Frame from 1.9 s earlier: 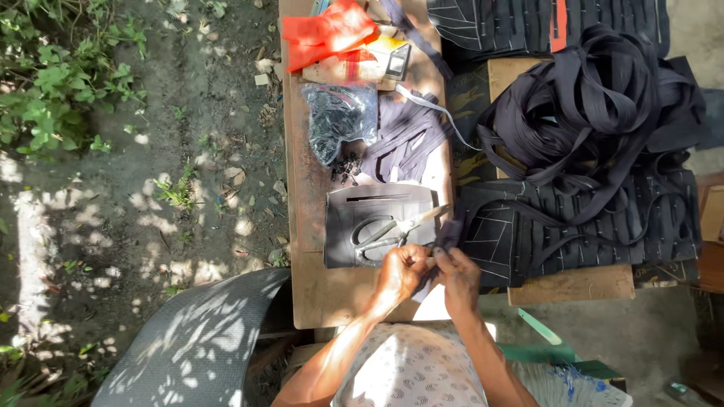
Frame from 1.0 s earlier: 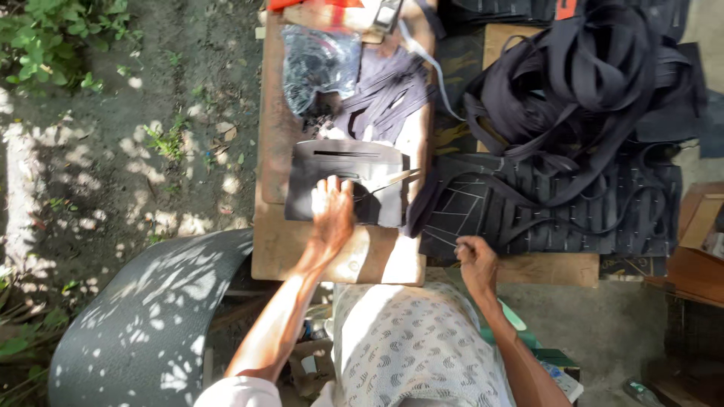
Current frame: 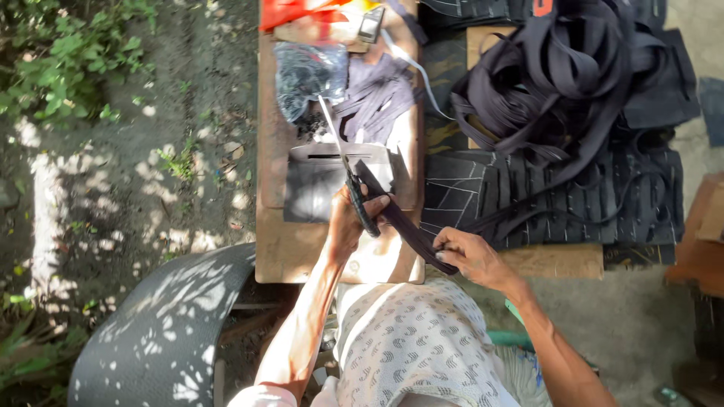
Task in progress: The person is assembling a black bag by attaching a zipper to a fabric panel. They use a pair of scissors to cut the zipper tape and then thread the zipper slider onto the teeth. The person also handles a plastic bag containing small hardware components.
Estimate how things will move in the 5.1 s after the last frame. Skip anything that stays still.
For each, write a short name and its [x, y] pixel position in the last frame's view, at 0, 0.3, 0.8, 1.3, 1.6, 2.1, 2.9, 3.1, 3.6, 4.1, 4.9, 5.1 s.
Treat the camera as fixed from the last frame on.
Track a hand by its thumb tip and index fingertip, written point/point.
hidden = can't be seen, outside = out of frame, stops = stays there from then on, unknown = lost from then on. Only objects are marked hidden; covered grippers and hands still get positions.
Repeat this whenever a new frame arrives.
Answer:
large metal scissors: [350, 176] [362, 179] [316, 119] [293, 90] [306, 96] [303, 96] [301, 96] [297, 94] [360, 179] [365, 169] [265, 165] [263, 174]
long black zipper tape: [409, 230] [390, 199] [363, 147] [360, 137] [365, 145] [366, 144] [365, 144] [367, 139] [380, 116] [387, 116] [478, 188] [478, 188]
left hand: [389, 200]/[381, 204] [380, 203]/[373, 201] [324, 137]/[323, 140] [303, 112]/[297, 109] [308, 136]/[297, 125] [309, 137]/[296, 125] [308, 135]/[296, 127] [305, 124]/[294, 123] [371, 217]/[371, 198] [373, 203]/[374, 184] [277, 191]/[274, 190] [277, 202]/[274, 198]
right hand: [435, 251]/[432, 241] [386, 196]/[383, 194] [368, 163]/[371, 167] [380, 136]/[381, 135] [390, 141]/[395, 143] [390, 139]/[395, 140] [387, 139]/[394, 140] [388, 134]/[395, 137] [373, 113]/[379, 114] [370, 112]/[376, 112] [402, 200]/[402, 200] [395, 208]/[395, 208]

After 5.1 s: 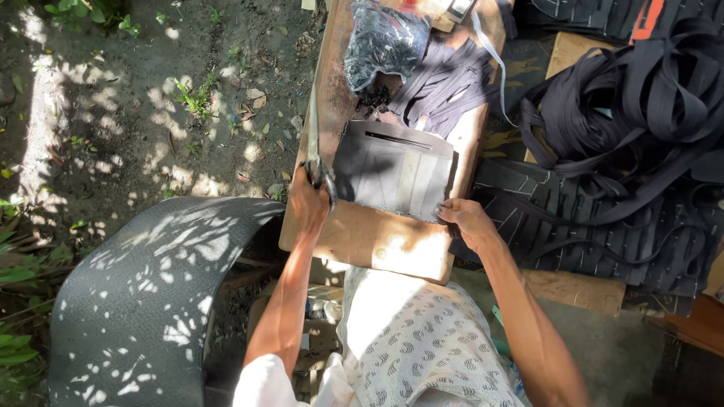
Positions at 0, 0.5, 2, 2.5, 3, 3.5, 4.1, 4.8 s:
large metal scissors: [313, 153] [341, 201] [348, 185] [377, 195] [460, 226] [426, 235] [494, 195] [528, 173]
stack of black slotted fabric panels: [394, 171] [417, 212] [421, 190] [450, 204] [527, 230] [493, 237] [512, 252] [512, 252]
long black zipper tape: [515, 206] [515, 206] [662, 242] [489, 249] [530, 273] [554, 271] [530, 216] [510, 204]
left hand: [321, 184]/[319, 179] [363, 215]/[352, 214] [372, 207]/[360, 205] [402, 218]/[391, 220] [483, 247]/[466, 245] [441, 250]/[427, 254] [508, 229]/[487, 224] [516, 212]/[506, 201]
right hand: [439, 213]/[438, 213] [453, 235]/[451, 234] [597, 250]/[591, 235] [500, 234]/[495, 228] [555, 264]/[556, 262] [602, 287]/[595, 279] [627, 253]/[618, 239] [551, 233]/[545, 219]

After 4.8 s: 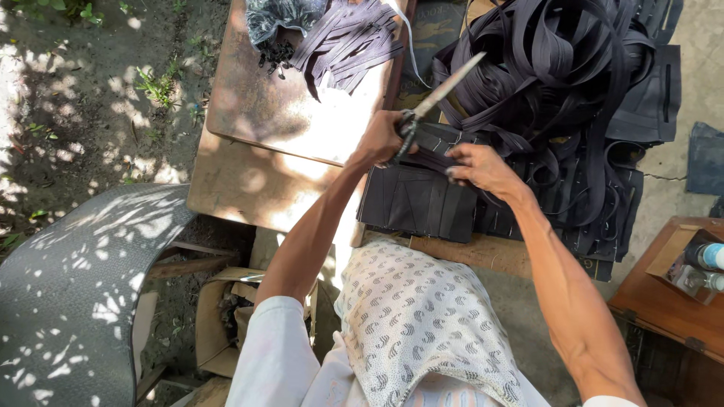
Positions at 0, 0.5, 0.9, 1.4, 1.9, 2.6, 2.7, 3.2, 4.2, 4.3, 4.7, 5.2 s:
large metal scissors: [421, 111] [403, 118] [405, 112] [405, 114] [404, 117] [404, 117] [404, 117] [415, 208] [438, 194] [438, 193] [434, 194] [418, 136]
long black zipper tape: [434, 161] [438, 162] [438, 157] [435, 156] [436, 155] [435, 156] [435, 156] [464, 146] [459, 138] [460, 138] [462, 137] [471, 140]
left hand: [414, 150]/[405, 140] [392, 146]/[391, 137] [394, 141]/[389, 130] [388, 133]/[390, 127] [386, 134]/[389, 129] [386, 137]/[386, 133] [386, 137]/[387, 133] [417, 242]/[421, 219] [437, 234]/[441, 209] [435, 234]/[440, 210] [437, 227]/[436, 211] [432, 173]/[421, 167]
right hand: [451, 172]/[447, 160] [471, 170]/[472, 167] [474, 162]/[476, 156] [469, 164]/[472, 158] [468, 163]/[470, 158] [469, 163]/[473, 158] [468, 163]/[472, 159] [474, 153]/[476, 151] [467, 146]/[468, 142] [467, 147]/[468, 142] [463, 146]/[465, 142] [458, 149]/[465, 135]

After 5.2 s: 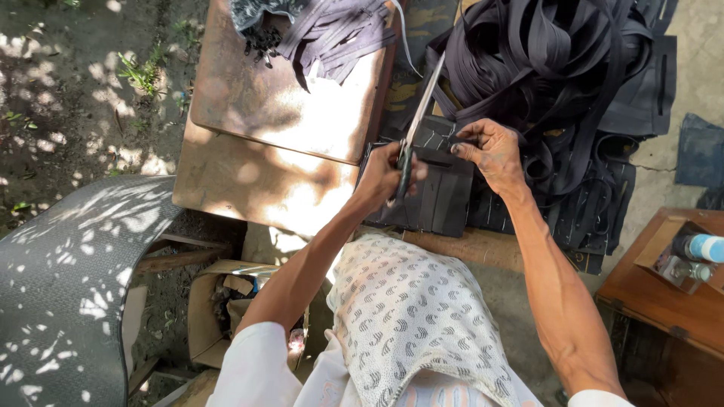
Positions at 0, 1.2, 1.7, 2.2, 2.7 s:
large metal scissors: [412, 136] [399, 114] [398, 113] [421, 199] [428, 187]
long black zipper tape: [466, 140] [433, 156] [433, 156] [440, 125] [445, 132]
left hand: [426, 174]/[415, 168] [382, 130]/[382, 130] [385, 129]/[384, 127] [422, 237]/[425, 214] [431, 229]/[432, 204]
right hand: [453, 149]/[460, 135] [466, 163]/[468, 156] [465, 163]/[468, 158] [457, 136]/[460, 136] [455, 140]/[458, 136]

